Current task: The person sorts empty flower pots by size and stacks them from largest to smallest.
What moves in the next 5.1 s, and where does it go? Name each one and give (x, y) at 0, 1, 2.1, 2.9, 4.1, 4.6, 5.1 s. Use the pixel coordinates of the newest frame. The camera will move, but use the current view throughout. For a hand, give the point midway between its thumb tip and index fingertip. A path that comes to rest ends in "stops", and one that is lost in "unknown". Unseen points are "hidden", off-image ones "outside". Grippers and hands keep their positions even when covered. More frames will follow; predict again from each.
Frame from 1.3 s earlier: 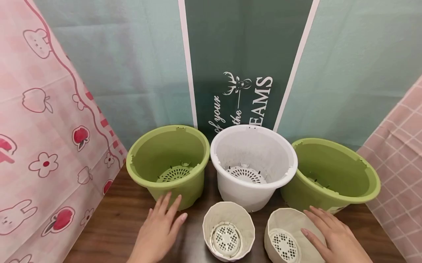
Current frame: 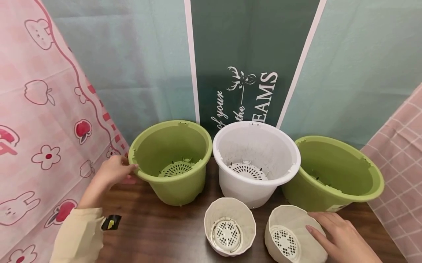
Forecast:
right hand: (311, 225) (311, 198) (301, 168) (292, 169) (293, 167) (293, 168) (289, 168)

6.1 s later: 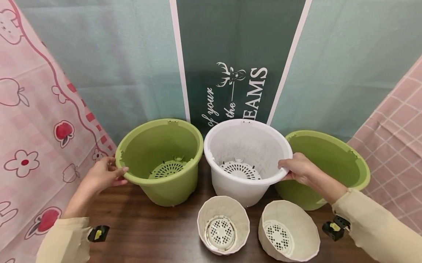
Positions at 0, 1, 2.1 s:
large white plastic flower pot: (247, 161) (249, 156) (258, 142)
right hand: (284, 165) (290, 159) (311, 141)

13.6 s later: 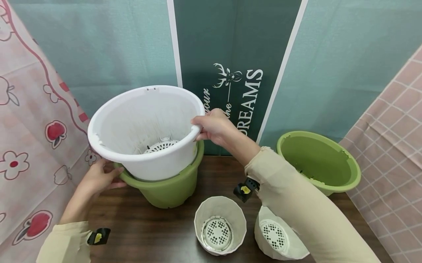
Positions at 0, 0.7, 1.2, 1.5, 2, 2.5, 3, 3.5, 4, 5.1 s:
large white plastic flower pot: (148, 134) (153, 140) (157, 145) (159, 146) stops
left hand: (121, 166) (123, 164) (123, 164) (122, 164) (122, 163) (122, 162) (121, 163) (120, 163) (120, 163) (115, 158)
right hand: (195, 122) (196, 133) (198, 141) (199, 143) (199, 147) (201, 146) (203, 146) (212, 143) (227, 141) (274, 146)

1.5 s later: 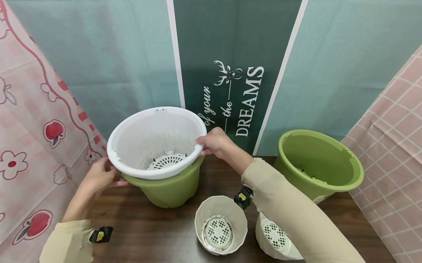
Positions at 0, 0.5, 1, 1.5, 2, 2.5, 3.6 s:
left hand: (121, 163) (121, 163) (121, 162) (120, 162) (119, 162) (119, 162) (113, 157)
right hand: (199, 142) (200, 145) (201, 145) (203, 145) (212, 142) (228, 140) (275, 145)

